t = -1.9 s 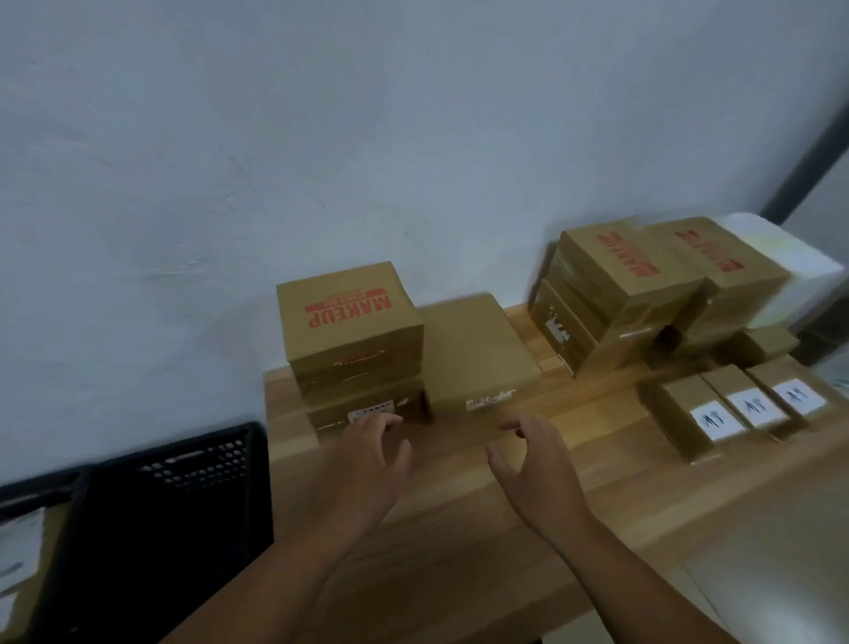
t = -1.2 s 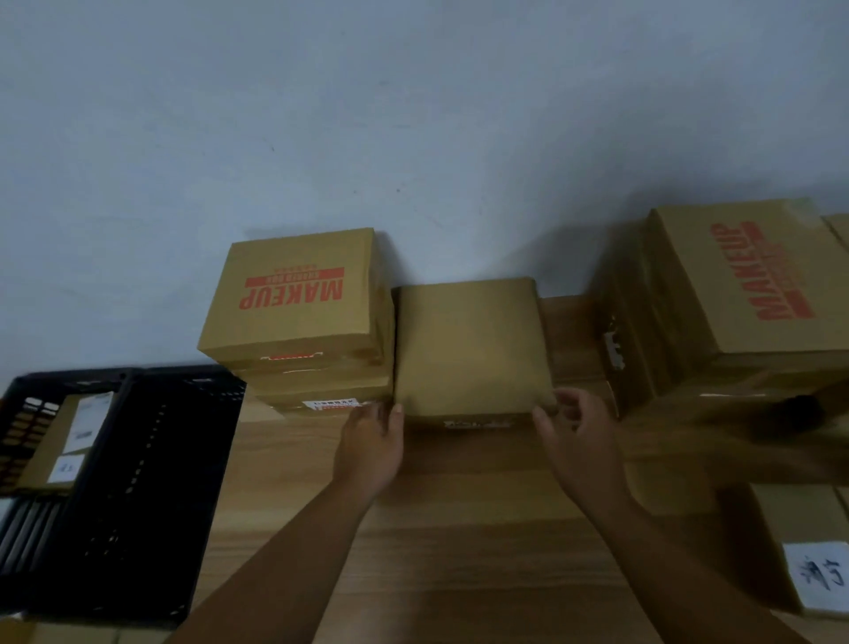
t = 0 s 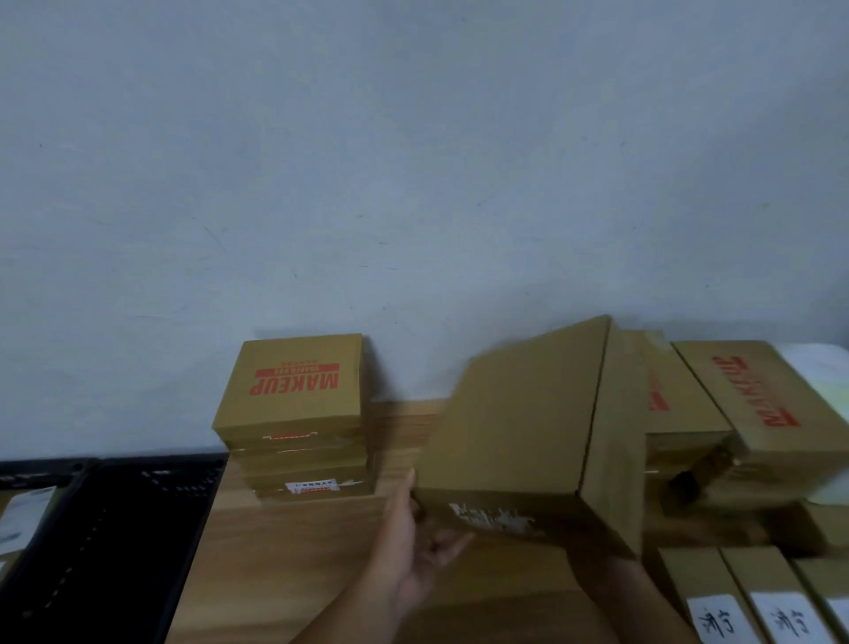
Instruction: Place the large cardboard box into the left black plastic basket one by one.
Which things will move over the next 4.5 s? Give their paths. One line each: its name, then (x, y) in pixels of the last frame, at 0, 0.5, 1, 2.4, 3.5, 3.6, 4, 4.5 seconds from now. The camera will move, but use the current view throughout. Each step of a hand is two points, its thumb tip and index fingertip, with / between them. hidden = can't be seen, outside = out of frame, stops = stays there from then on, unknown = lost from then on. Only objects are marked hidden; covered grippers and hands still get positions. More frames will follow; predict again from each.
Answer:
large flat plain cardboard box: hidden (505, 429) (465, 463) outside outside outside outside outside

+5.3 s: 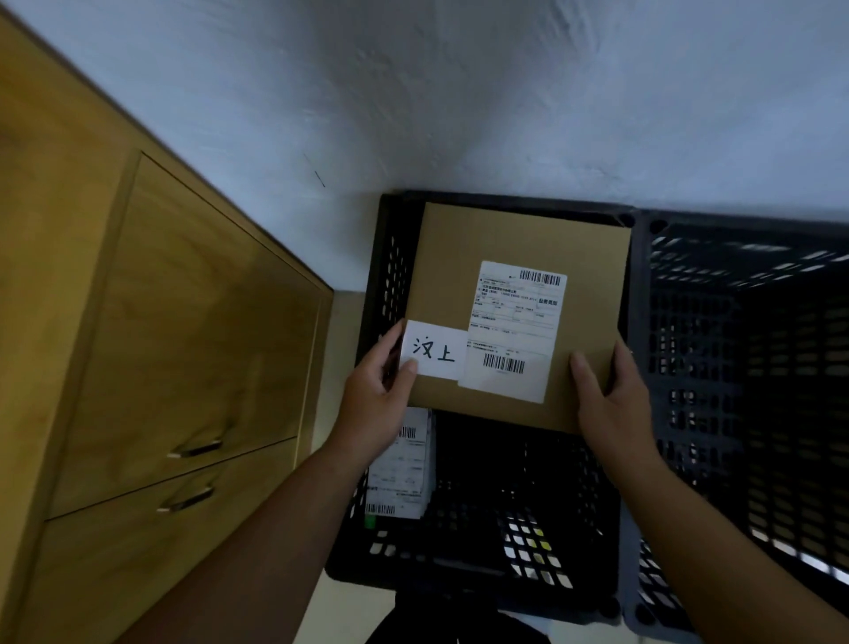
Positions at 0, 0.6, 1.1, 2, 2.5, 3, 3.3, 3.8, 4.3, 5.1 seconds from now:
left hand: (412, 361)/(403, 320) (424, 345)/(411, 310) (453, 440)/(466, 350) unknown
right hand: (576, 354)/(604, 322) (564, 331)/(611, 305) (704, 471)/(808, 354) unknown

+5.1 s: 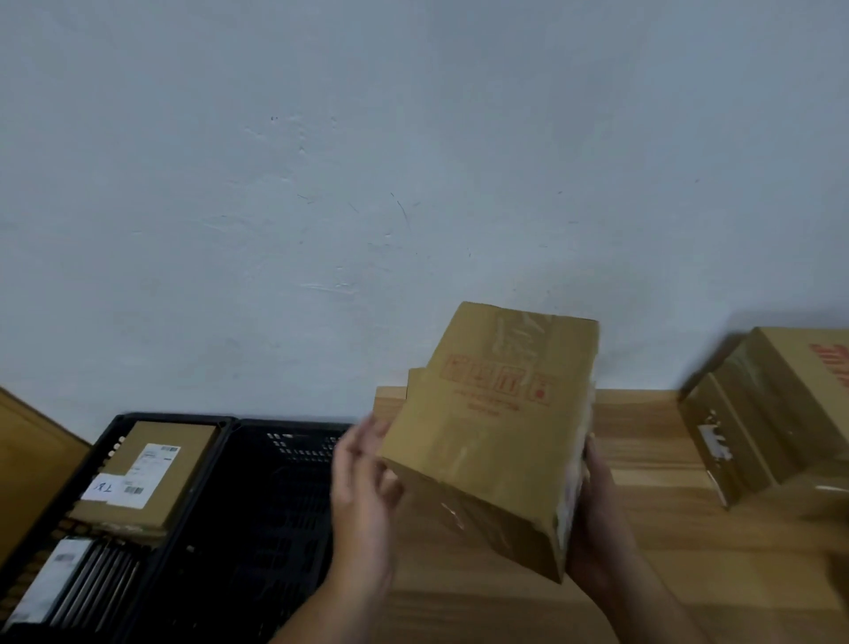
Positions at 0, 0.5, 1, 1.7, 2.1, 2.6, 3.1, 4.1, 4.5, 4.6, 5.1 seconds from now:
cardboard box with red MAKEUP print: (497, 432) (425, 450) (129, 622) outside (11, 599) (57, 576) (68, 577) (112, 572) (116, 584) (119, 585) (123, 586)
left hand: (378, 438)/(386, 418) (344, 531)/(309, 471) outside outside outside outside (2, 612)/(15, 585) (59, 612)/(71, 578) (75, 616)/(93, 597) (82, 615)/(99, 597) (92, 614)/(110, 596)
right hand: (575, 433)/(525, 435) (479, 469)/(475, 459) outside/(206, 588) outside/(33, 629) (11, 614)/(81, 576) (50, 601)/(102, 567) (68, 595)/(116, 573) (99, 600)/(159, 570) (119, 613)/(149, 589) (116, 620)/(139, 601) (106, 631)/(147, 592)

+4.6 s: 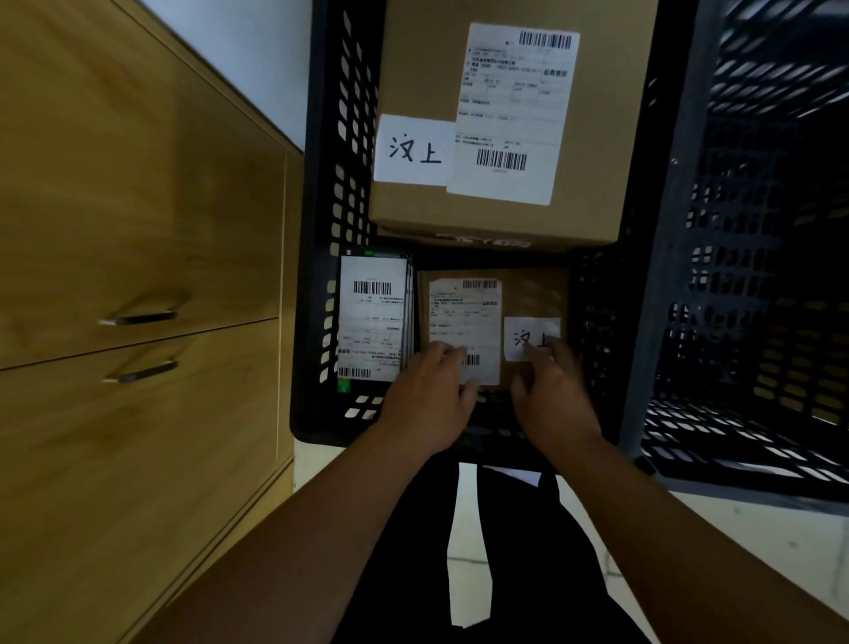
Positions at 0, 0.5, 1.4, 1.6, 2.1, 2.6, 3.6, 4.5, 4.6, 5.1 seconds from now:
left hand: (476, 377)/(463, 344) (480, 372)/(468, 338) (682, 494)/(665, 405) unknown
right hand: (520, 378)/(527, 347) (508, 389)/(531, 335) outside unknown

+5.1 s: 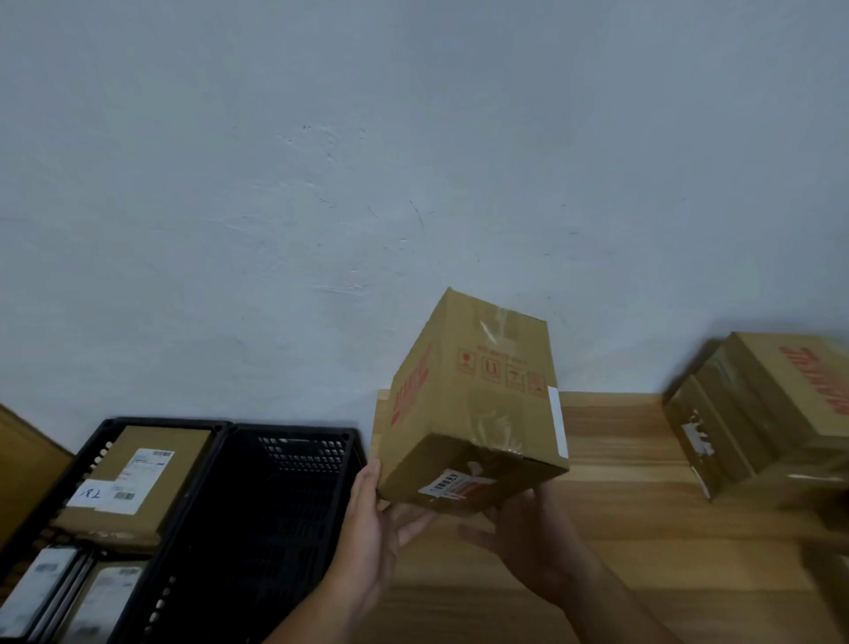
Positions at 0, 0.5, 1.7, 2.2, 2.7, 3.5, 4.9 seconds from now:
cardboard box with red MAKEUP print: (471, 402) (480, 409) (436, 500) (210, 568) outside outside (63, 569)
left hand: (380, 465)/(403, 458) (388, 472)/(374, 400) (322, 564)/(327, 523) outside/(38, 630) outside outside outside/(11, 592)
right hand: (510, 454)/(477, 450) (496, 471)/(474, 461) (508, 581)/(527, 516) outside/(320, 552) outside/(123, 602) outside/(66, 512) (70, 599)/(120, 584)

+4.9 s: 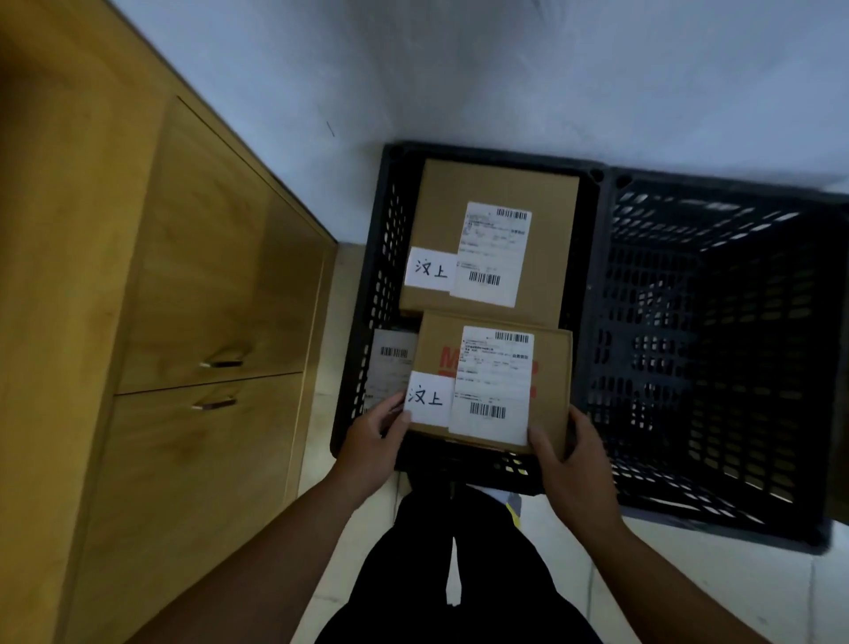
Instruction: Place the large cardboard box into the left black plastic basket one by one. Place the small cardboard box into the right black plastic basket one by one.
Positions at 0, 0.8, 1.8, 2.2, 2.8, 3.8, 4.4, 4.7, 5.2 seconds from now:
cardboard box with red MAKEUP print: (490, 382) (484, 394) outside hidden hidden hidden hidden hidden hidden
left hand: (405, 416)/(408, 392) (412, 424)/(395, 395) outside unknown

